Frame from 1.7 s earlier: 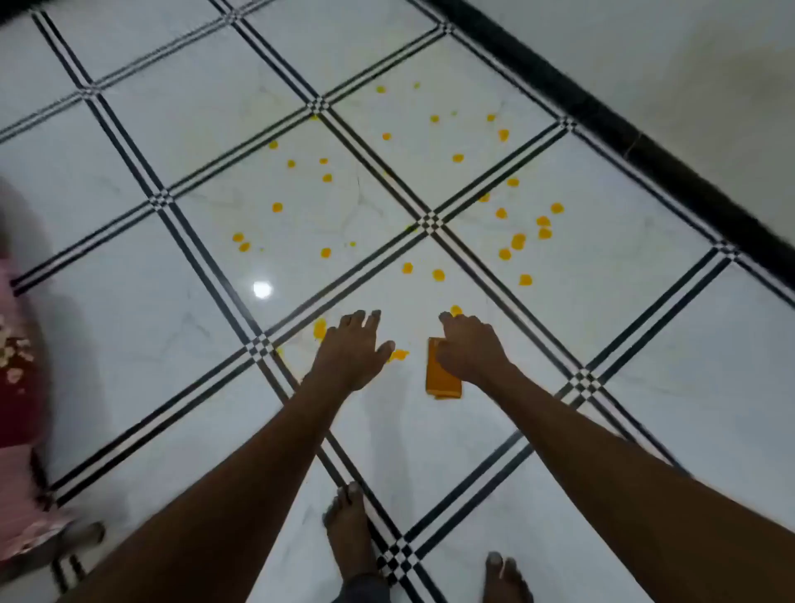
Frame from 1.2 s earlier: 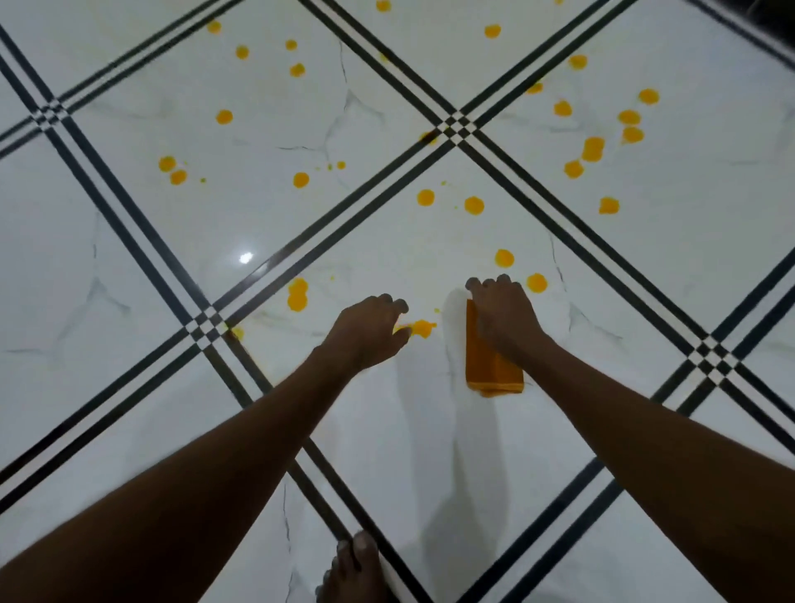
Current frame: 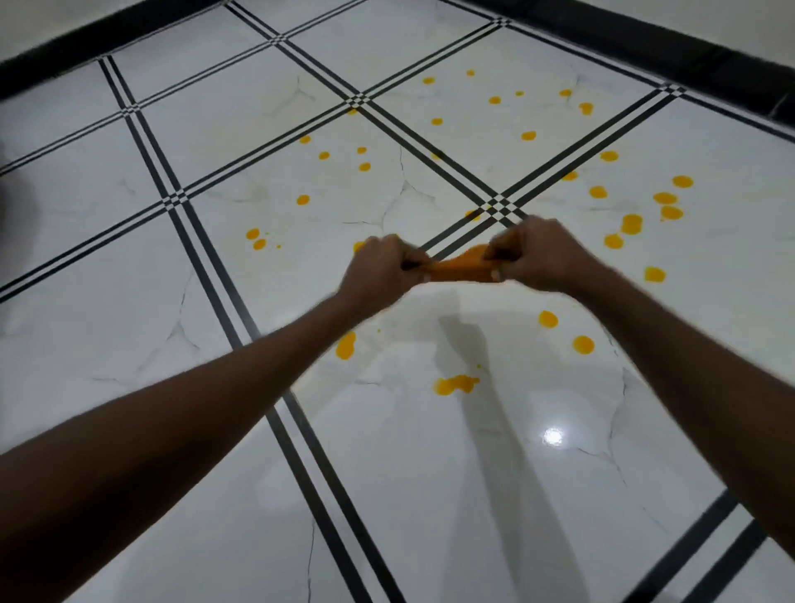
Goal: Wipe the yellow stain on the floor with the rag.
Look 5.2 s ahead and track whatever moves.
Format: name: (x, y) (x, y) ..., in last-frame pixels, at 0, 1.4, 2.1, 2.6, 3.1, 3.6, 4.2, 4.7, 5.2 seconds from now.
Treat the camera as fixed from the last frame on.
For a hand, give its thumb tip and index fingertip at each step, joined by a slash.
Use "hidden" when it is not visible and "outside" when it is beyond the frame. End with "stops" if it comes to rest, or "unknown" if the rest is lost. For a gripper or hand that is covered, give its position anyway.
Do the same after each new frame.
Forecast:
orange rag: (463, 266) (502, 366) (531, 391) (535, 339) (536, 280) (533, 271) (525, 277) (566, 298) (482, 303)
left hand: (424, 274)/(431, 266) (397, 344)/(409, 326) (470, 350)/(454, 307) (471, 350)/(453, 306) (463, 326)/(415, 277) (455, 328)/(413, 273) (451, 334)/(413, 273) (447, 329)/(415, 281) (339, 316)/(333, 297)
right hand: (496, 277)/(481, 262) (481, 370)/(502, 333) (510, 402)/(511, 351) (512, 346)/(518, 307) (512, 285)/(523, 258) (513, 274)/(522, 244) (498, 277)/(517, 250) (541, 296)/(560, 271) (456, 308)/(471, 278)

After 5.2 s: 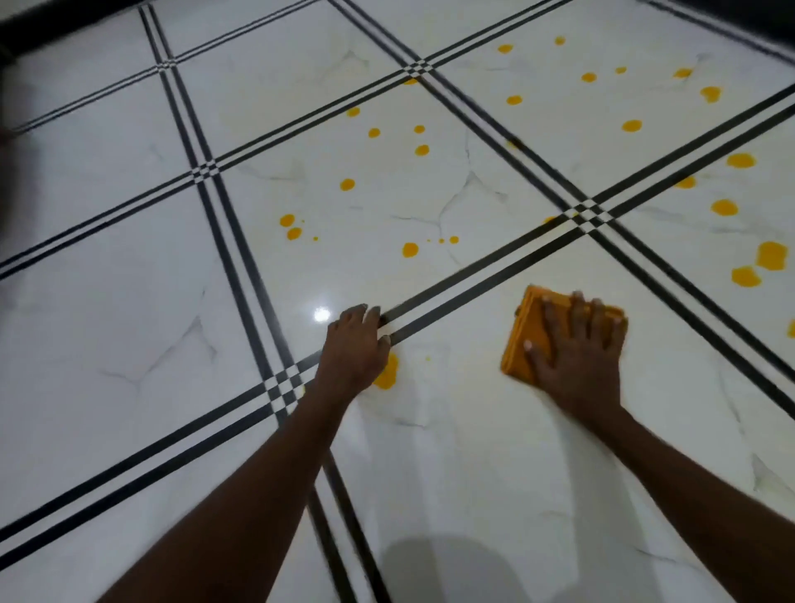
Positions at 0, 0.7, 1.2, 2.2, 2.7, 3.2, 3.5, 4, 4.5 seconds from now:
orange rag: (563, 341) (336, 395) (305, 435) (390, 327) (425, 260) (520, 274) (524, 332) (603, 333) (630, 272)
left hand: (383, 337)/(376, 310) (262, 392)/(239, 354) (260, 397)/(239, 353) (362, 383)/(332, 334) (386, 376)/(337, 309) (385, 378)/(338, 309) (497, 368)/(459, 312) (520, 360)/(502, 311) (519, 332)/(514, 275)
right hand: (529, 344)/(549, 305) (310, 417)/(309, 364) (281, 466)/(274, 407) (374, 339)/(368, 301) (404, 270)/(410, 242) (495, 277)/(511, 249) (494, 341)/(502, 297) (577, 339)/(583, 303) (597, 274)/(609, 246)

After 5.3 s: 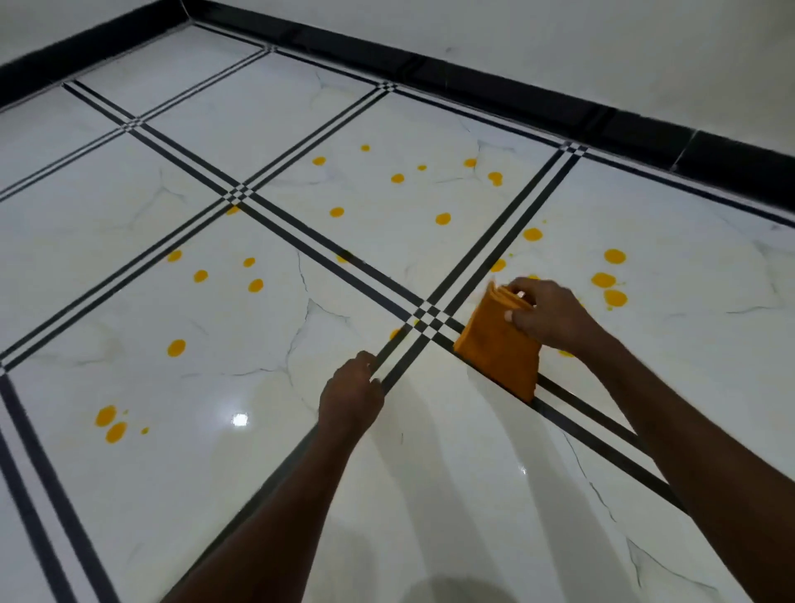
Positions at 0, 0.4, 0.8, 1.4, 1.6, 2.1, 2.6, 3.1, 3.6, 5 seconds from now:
orange rag: (501, 341) (458, 367) (479, 377) (419, 347) (512, 334) (600, 359) (638, 409) (583, 398) (621, 394) (662, 299)
left hand: (371, 376)/(372, 357) (353, 380)/(348, 355) (368, 399)/(344, 344) (377, 416)/(338, 344) (392, 412)/(365, 338) (463, 419)/(434, 329) (534, 406)/(499, 328) (496, 409)/(483, 334) (536, 409)/(514, 340) (499, 356)/(488, 279)
right hand: (507, 314)/(500, 298) (435, 368)/(445, 369) (443, 370)/(468, 331) (386, 356)/(393, 313) (480, 330)/(493, 294) (561, 347)/(587, 312) (596, 385)/(631, 354) (538, 388)/(560, 345) (587, 378)/(620, 346) (631, 273)/(650, 277)

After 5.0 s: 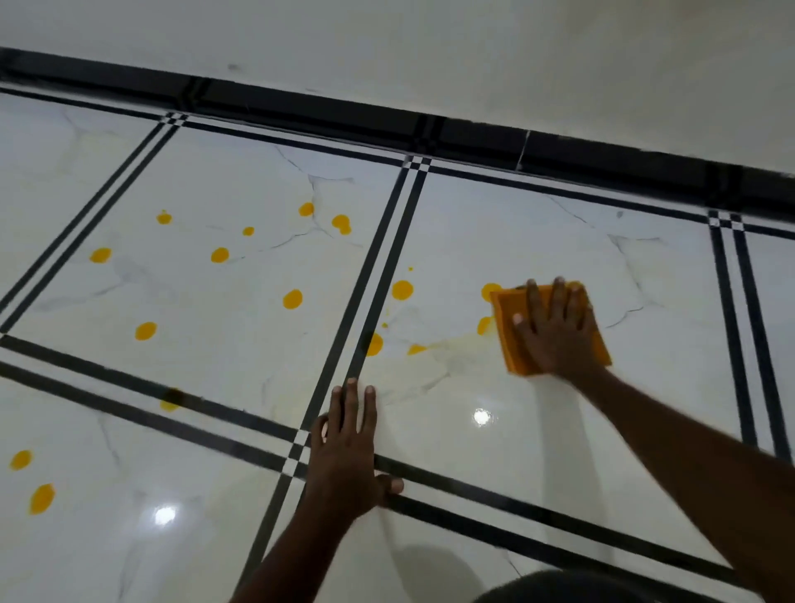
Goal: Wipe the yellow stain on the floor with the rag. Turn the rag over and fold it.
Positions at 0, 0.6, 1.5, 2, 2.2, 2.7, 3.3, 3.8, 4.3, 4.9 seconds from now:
orange rag: (549, 329) (534, 339) (409, 355) (396, 382) (411, 298) (348, 280) (348, 347) (356, 370) (349, 383) (175, 324)
left hand: (406, 476)/(364, 384) (374, 427)/(323, 368) (340, 432)/(296, 356) (307, 405)/(279, 349) (288, 404)/(247, 356) (281, 419)/(233, 362) (278, 419)/(240, 379) (293, 444)/(253, 396) (271, 457)/(256, 419) (153, 360)/(164, 347)
right hand: (513, 313)/(530, 300) (499, 335)/(510, 300) (371, 360)/(377, 313) (354, 393)/(361, 339) (372, 299)/(391, 263) (308, 287)/(323, 251) (315, 353)/(321, 308) (320, 374)/(333, 328) (304, 403)/(318, 345) (134, 269)/(155, 282)

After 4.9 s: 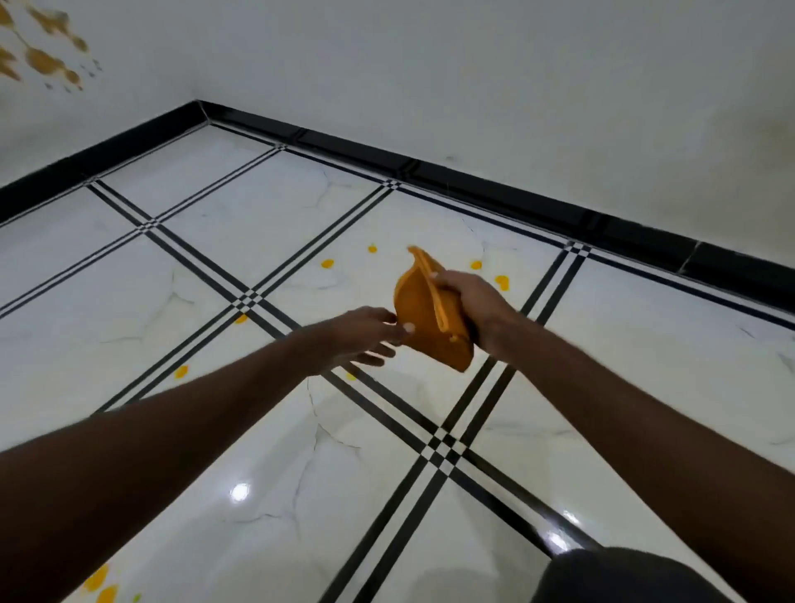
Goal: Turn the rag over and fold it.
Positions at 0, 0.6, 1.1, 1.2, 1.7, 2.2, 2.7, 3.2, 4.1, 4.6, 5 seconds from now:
orange rag: (432, 312) (416, 230) (467, 246) (468, 246) (482, 231) (506, 220) (542, 234) (468, 210) (497, 224) (480, 161) (473, 212)
left hand: (415, 329)/(406, 327) (375, 194)/(371, 188) (481, 256)/(467, 237) (470, 247)/(466, 241) (504, 213)/(496, 209) (447, 204)/(454, 188) (500, 185)/(516, 199) (433, 133)/(428, 128) (438, 193)/(443, 166) (417, 74)/(416, 108) (432, 161)/(450, 166)
right hand: (430, 275)/(426, 286) (447, 207)/(443, 209) (492, 210)/(468, 225) (492, 209)/(463, 224) (497, 182)/(474, 196) (551, 180)/(560, 174) (593, 97)/(556, 107) (527, 163)/(533, 139) (551, 167)/(558, 149) (567, 75)/(559, 97) (539, 140)/(532, 155)

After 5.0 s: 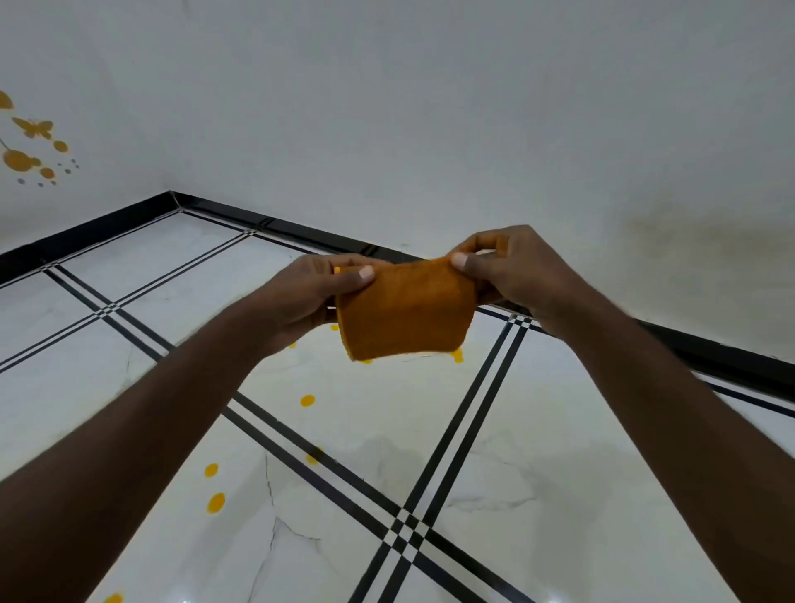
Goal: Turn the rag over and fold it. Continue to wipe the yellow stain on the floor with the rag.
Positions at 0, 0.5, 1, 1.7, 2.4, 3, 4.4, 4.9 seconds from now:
orange rag: (406, 308) (404, 320) (404, 402) (338, 515) (230, 552) (194, 534) outside outside
left hand: (369, 271)/(386, 271) (358, 246)/(369, 255) (339, 407)/(341, 410) outside outside/(31, 582) outside outside outside
right hand: (452, 254)/(449, 263) (423, 302)/(415, 293) (415, 361)/(420, 359) (302, 539)/(325, 502) (195, 586)/(208, 537) (163, 566)/(171, 521) outside outside

